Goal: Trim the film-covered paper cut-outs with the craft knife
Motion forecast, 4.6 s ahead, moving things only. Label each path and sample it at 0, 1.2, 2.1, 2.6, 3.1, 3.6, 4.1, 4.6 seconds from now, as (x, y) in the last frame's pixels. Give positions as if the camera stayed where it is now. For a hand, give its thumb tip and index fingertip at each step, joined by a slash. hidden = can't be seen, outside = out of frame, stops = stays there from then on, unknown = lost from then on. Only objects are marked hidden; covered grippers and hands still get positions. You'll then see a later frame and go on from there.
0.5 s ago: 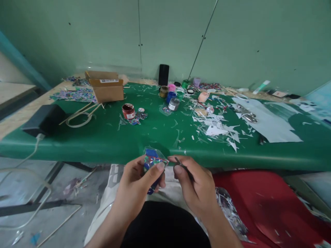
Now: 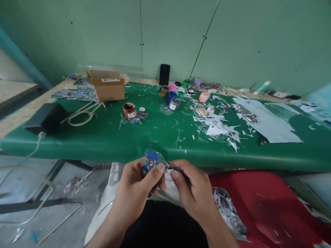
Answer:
colourful film-covered paper cut-out: (153, 165) (156, 170) (156, 172) (154, 167) (156, 170) stops
green-handled craft knife: (181, 172) (173, 176) (173, 178) (176, 173) (176, 176) stops
left hand: (163, 162)/(161, 180) (169, 174)/(163, 192) (170, 176)/(164, 191) (165, 167)/(161, 187) (166, 171)/(162, 188) (167, 172)/(162, 189) (170, 175)/(163, 191) (169, 176)/(163, 192)
right hand: (173, 170)/(166, 171) (170, 177)/(159, 175) (171, 179)/(160, 179) (173, 176)/(163, 172) (172, 179)/(161, 176) (173, 179)/(163, 177) (173, 179)/(164, 178) (173, 180)/(165, 182)

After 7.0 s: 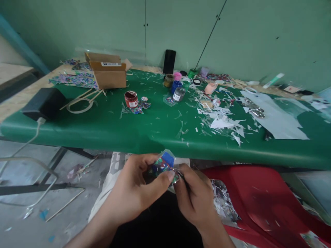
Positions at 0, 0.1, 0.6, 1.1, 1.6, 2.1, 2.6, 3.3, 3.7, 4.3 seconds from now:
colourful film-covered paper cut-out: (164, 167) (164, 168) (161, 164) (157, 161) (160, 164) (161, 165) (162, 165) (163, 163) (164, 165) (176, 184)
left hand: (173, 172)/(169, 183) (176, 178)/(167, 189) (173, 173)/(168, 183) (169, 167)/(165, 178) (169, 169)/(167, 182) (171, 170)/(168, 181) (174, 173)/(165, 188) (175, 170)/(167, 183) (176, 171)/(170, 184) (173, 159)/(164, 176)
right hand: (177, 175)/(172, 182) (177, 175)/(171, 184) (177, 174)/(169, 179) (174, 173)/(166, 175) (176, 174)/(168, 177) (176, 174)/(169, 179) (177, 174)/(169, 181) (175, 172)/(165, 169) (175, 172)/(166, 171) (171, 174)/(165, 163)

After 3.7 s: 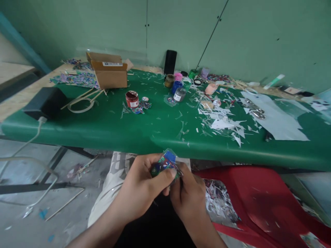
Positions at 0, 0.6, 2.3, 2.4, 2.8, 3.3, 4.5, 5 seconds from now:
colourful film-covered paper cut-out: (165, 165) (177, 184) (190, 197) (195, 207) (174, 187) (171, 188) (171, 190) (172, 186)
green-handled craft knife: (180, 173) hidden hidden (184, 157) hidden hidden hidden hidden
left hand: (177, 170)/(171, 184) (174, 159)/(165, 175) (190, 172)/(182, 190) (189, 173)/(184, 192) (176, 168)/(172, 173) (174, 161)/(173, 172) (173, 159)/(169, 174) (174, 159)/(172, 172)
right hand: (176, 172)/(167, 171) (172, 173)/(166, 163) unknown

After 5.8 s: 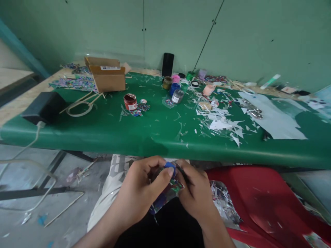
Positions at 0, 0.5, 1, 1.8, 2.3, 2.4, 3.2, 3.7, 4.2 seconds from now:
colourful film-covered paper cut-out: (167, 191) (165, 191) (164, 190) (164, 189) (164, 188) (163, 188) (162, 183) (161, 164) (164, 171)
green-handled craft knife: (183, 173) (180, 175) (178, 177) (177, 176) (179, 177) (179, 177) (181, 170) (182, 166) (178, 172)
left hand: (174, 169)/(170, 181) (176, 171)/(169, 182) (175, 172)/(165, 185) (174, 172)/(166, 182) (172, 172)/(162, 184) (172, 172)/(162, 184) (173, 171)/(164, 181) (173, 166)/(166, 168) (169, 162)/(166, 176)
right hand: (176, 170)/(172, 177) (174, 173)/(167, 179) (173, 174)/(163, 169) (172, 174)/(161, 164) (175, 171)/(165, 170) (174, 172)/(165, 172) (172, 169)/(163, 162) (176, 161)/(167, 160) (172, 165)/(163, 165)

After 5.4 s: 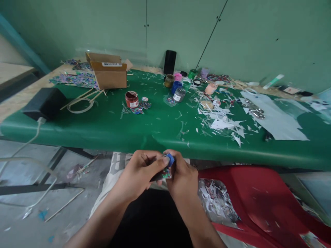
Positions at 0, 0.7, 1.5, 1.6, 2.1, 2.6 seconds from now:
colourful film-covered paper cut-out: (164, 170) (155, 151) (152, 148) (151, 148) (153, 149) (153, 150)
green-handled craft knife: hidden (188, 154) (175, 164) (175, 163) (174, 165) (173, 165)
left hand: (174, 163)/(166, 179) (162, 153)/(155, 148) (164, 152)/(160, 172) (165, 152)/(160, 173) (166, 154)/(161, 174) (166, 155)/(160, 174)
right hand: (168, 157)/(163, 152) (169, 153)/(170, 160) (169, 164)/(163, 172) (169, 164)/(163, 171) (172, 164)/(163, 168) (171, 164)/(162, 164)

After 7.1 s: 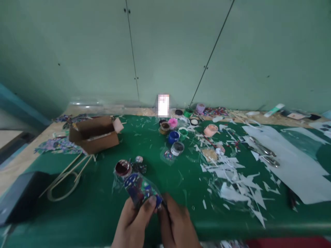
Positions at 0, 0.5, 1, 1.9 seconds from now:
colourful film-covered paper cut-out: hidden (141, 215) (142, 226) (145, 224)
green-handled craft knife: (166, 208) (168, 236) (169, 246) outside
right hand: (161, 207)/(150, 209) (166, 233)/(153, 234) (166, 238)/(155, 243) (169, 240)/(157, 243)

